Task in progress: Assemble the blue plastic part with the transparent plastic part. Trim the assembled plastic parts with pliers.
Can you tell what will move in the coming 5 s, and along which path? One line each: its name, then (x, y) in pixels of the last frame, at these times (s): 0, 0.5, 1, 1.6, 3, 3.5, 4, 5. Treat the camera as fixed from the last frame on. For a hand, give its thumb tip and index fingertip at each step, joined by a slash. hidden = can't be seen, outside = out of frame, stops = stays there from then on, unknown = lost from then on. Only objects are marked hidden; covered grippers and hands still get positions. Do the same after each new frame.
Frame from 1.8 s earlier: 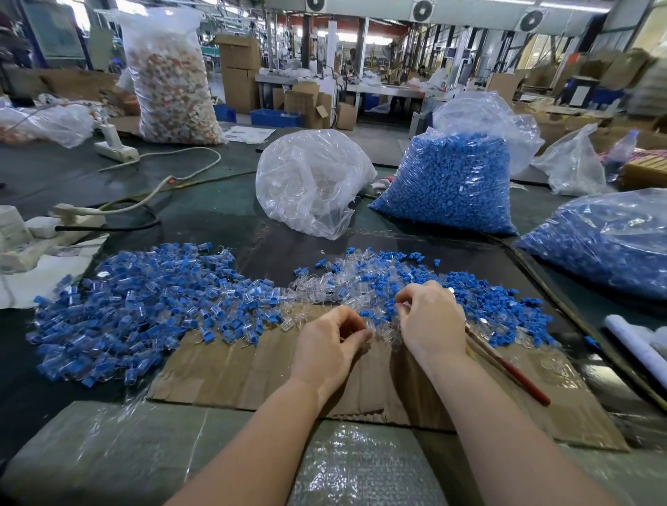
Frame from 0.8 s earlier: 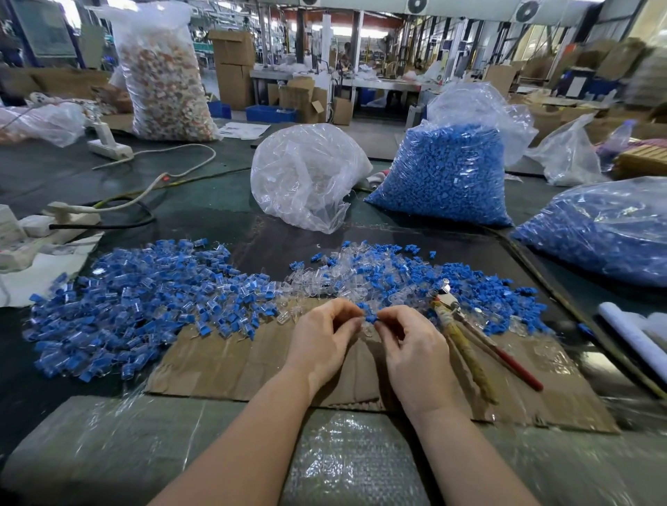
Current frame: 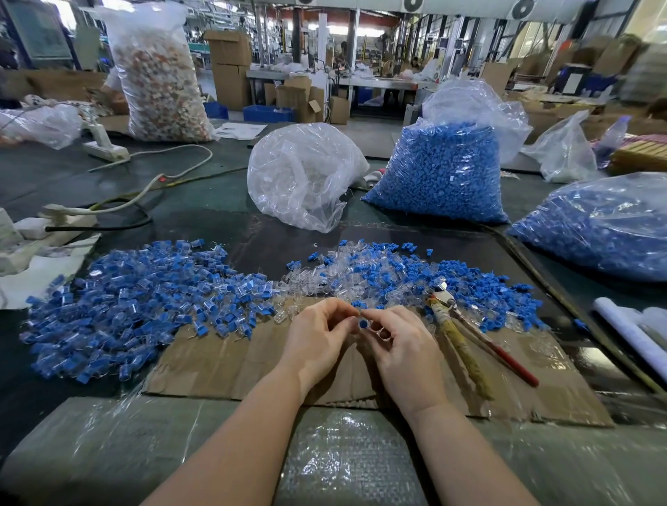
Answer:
pliers with red and yellow handles: (471, 339) (471, 339) (471, 339) (425, 309) (377, 314) (450, 323) (440, 299) (471, 338)
small blue plastic part: (363, 323) (364, 325) (356, 315) (346, 304) (341, 296) hidden hidden hidden
small transparent plastic part: (356, 318) (359, 321) (351, 312) (343, 302) (338, 294) hidden hidden hidden
left hand: (356, 318)/(364, 315) (359, 321)/(362, 317) (358, 318)/(357, 314) (346, 301)/(344, 298) (337, 291)/(338, 291) (245, 272)/(250, 265) (333, 303)/(337, 285) (344, 309)/(347, 290)
right hand: (361, 329)/(359, 312) (359, 329)/(360, 317) (387, 304)/(403, 280) (418, 326)/(435, 320) (367, 331)/(368, 334) (436, 326)/(454, 319) (416, 308)/(434, 286) (371, 293)/(362, 298)

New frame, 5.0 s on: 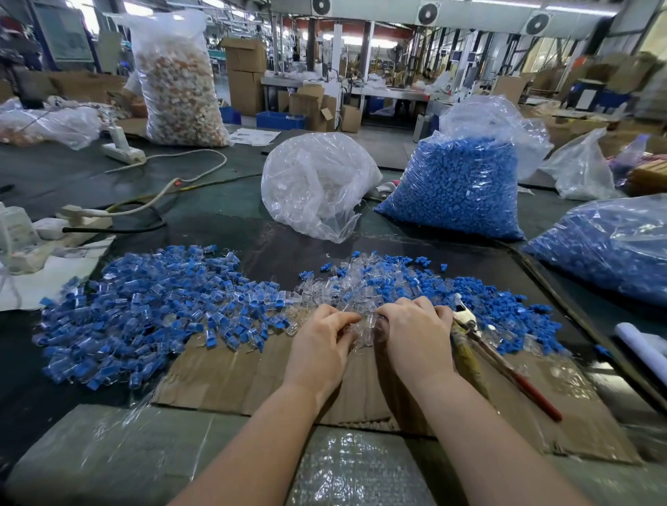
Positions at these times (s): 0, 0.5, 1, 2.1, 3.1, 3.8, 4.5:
pliers with red and yellow handles: (488, 360) (488, 360) (488, 360) (488, 360) (488, 360) (470, 344) (409, 355)
small blue plastic part: hidden hidden (385, 329) (376, 342) (373, 341) (366, 330) (360, 313)
small transparent plastic part: hidden hidden (352, 323) (371, 338) (369, 337) (363, 327) (357, 311)
left hand: (357, 325)/(360, 305) (357, 321)/(361, 302) (352, 327)/(357, 313) (369, 340)/(379, 336) (368, 339)/(368, 333) (364, 330)/(362, 324) (356, 312)/(357, 310)
right hand: (385, 309)/(375, 314) (389, 306)/(386, 308) (398, 342)/(388, 324) (370, 346)/(382, 363) (369, 348)/(371, 333) (458, 356)/(484, 353) (390, 350)/(399, 362)

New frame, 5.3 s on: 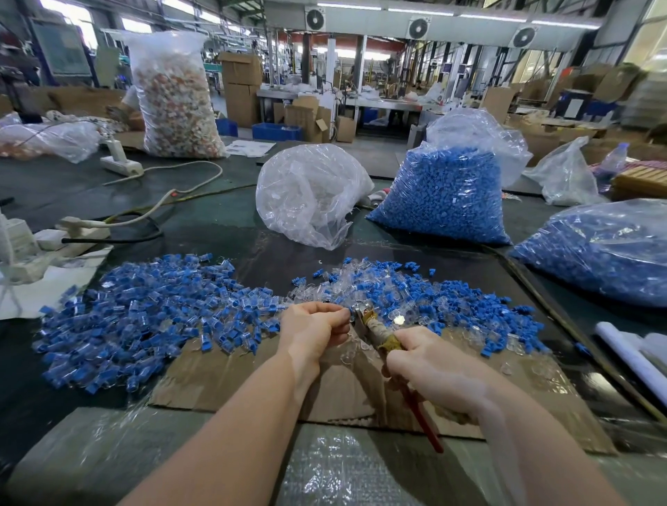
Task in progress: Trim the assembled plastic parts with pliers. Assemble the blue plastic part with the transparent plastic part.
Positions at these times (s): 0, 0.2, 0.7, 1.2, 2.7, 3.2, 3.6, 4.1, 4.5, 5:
pliers with red and yellow handles: (392, 353) (393, 351) (425, 336) (448, 347) (477, 363) stops
left hand: (348, 316)/(347, 313) (350, 317)/(349, 314) (252, 285)/(255, 281) (301, 305)/(306, 299) (365, 344)/(362, 330) (367, 341)/(367, 326) (352, 334)/(359, 322) (350, 328)/(356, 329) (358, 341)/(361, 330) (360, 340)/(367, 338)
right hand: (384, 355)/(392, 364) (383, 347)/(392, 356) (414, 345)/(418, 336) (431, 347)/(454, 331) (376, 317)/(375, 309) (379, 336)/(380, 338) (384, 345)/(373, 331) (376, 340)/(376, 347) (368, 343)/(374, 355) (363, 346)/(369, 348)

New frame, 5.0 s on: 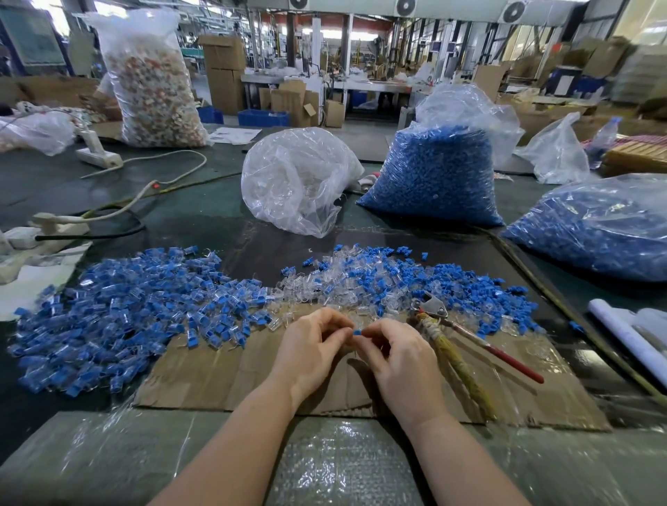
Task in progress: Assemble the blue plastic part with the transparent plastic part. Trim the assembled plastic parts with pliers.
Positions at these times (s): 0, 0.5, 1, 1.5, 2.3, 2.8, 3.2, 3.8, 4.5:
pliers with red and yellow handles: (469, 352) (469, 352) (469, 352) (439, 330) (381, 336) (376, 333) (371, 326) (445, 319) (444, 317)
small blue plastic part: (357, 333) (357, 334) (355, 330) (347, 312) (341, 302) (339, 305) (338, 304) hidden hidden
small transparent plastic part: (352, 330) (352, 330) (350, 327) (343, 310) (338, 302) (336, 303) (335, 302) hidden hidden
left hand: (350, 330)/(357, 328) (353, 330)/(359, 327) (352, 329)/(351, 325) (344, 313)/(343, 311) (340, 306)/(340, 304) (335, 307)/(336, 305) (333, 306)/(334, 304) (267, 272)/(273, 268) (325, 303)/(335, 280)
right hand: (353, 335)/(359, 337) (355, 340)/(352, 327) (371, 321)/(380, 301) (430, 330)/(448, 329) (376, 337)/(379, 345) (367, 336)/(372, 348) (358, 333)/(371, 348) (429, 318)/(448, 310) (429, 319)/(455, 303)

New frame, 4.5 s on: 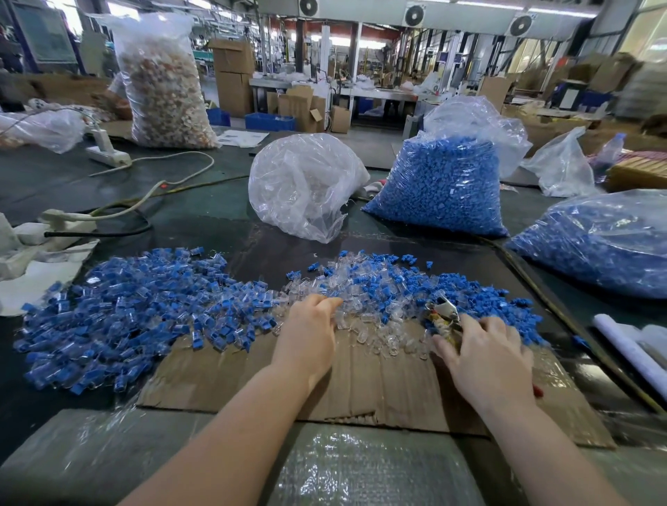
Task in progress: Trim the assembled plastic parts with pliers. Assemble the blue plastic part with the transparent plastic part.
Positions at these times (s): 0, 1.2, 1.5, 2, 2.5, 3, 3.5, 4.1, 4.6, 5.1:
pliers with red and yellow handles: (450, 327) (470, 346) (477, 353) stops
small blue plastic part: hidden hidden hidden (392, 333) (380, 332) (369, 335) stops
small transparent plastic part: hidden hidden hidden hidden (353, 325) (361, 332) (357, 330) (359, 333) stops
left hand: (331, 309)/(340, 286) (342, 321)/(345, 312) (344, 318)/(347, 310) (355, 328)/(360, 322) (354, 331)/(362, 315) (362, 335)/(367, 330) (356, 329)/(366, 327) (358, 331)/(366, 327) (359, 337)/(366, 330) (362, 338)/(368, 330)
right hand: (434, 328)/(460, 313) (416, 320)/(413, 313) (392, 315)/(397, 316) (385, 338)/(383, 329) (385, 336)/(384, 334) (374, 340)/(379, 350) (368, 343)/(371, 335) (366, 342)/(370, 343) (354, 344)/(357, 331) (362, 344)/(361, 334)

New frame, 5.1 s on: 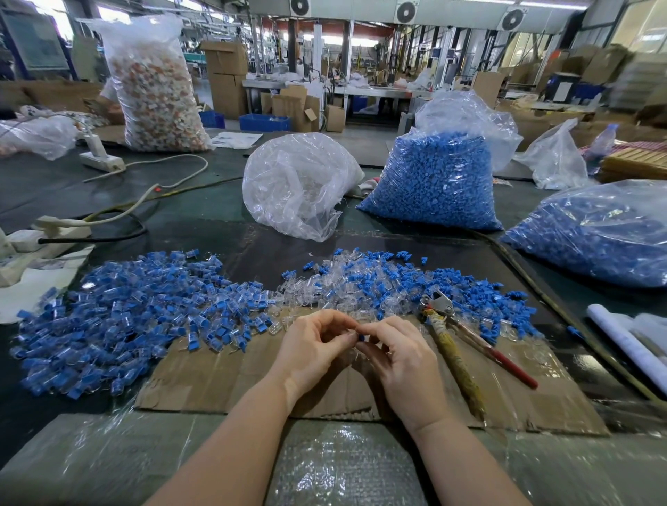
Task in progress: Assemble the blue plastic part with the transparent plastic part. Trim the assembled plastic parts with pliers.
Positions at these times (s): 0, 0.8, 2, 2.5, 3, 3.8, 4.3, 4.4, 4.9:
pliers with red and yellow handles: (466, 347) (466, 347) (466, 347) (466, 347) (466, 347) (422, 314) (392, 348) stops
small blue plastic part: (361, 337) (359, 338) (362, 337) (363, 340) (360, 337) (348, 305) (349, 301) stops
small transparent plastic part: (355, 333) (355, 334) (358, 333) (358, 335) (357, 332) (345, 303) stops
left hand: (356, 336)/(362, 328) (355, 335)/(362, 330) (358, 336)/(363, 330) (359, 337)/(365, 330) (358, 336)/(361, 331) (347, 308)/(348, 303) (345, 302)/(344, 299) stops
right hand: (357, 342)/(355, 331) (358, 342)/(364, 343) (358, 344)/(367, 350) (360, 345)/(361, 337) (363, 335)/(367, 325) (414, 317)/(430, 337) (387, 364)/(385, 363) (391, 364)/(387, 362) (392, 358)/(386, 361)

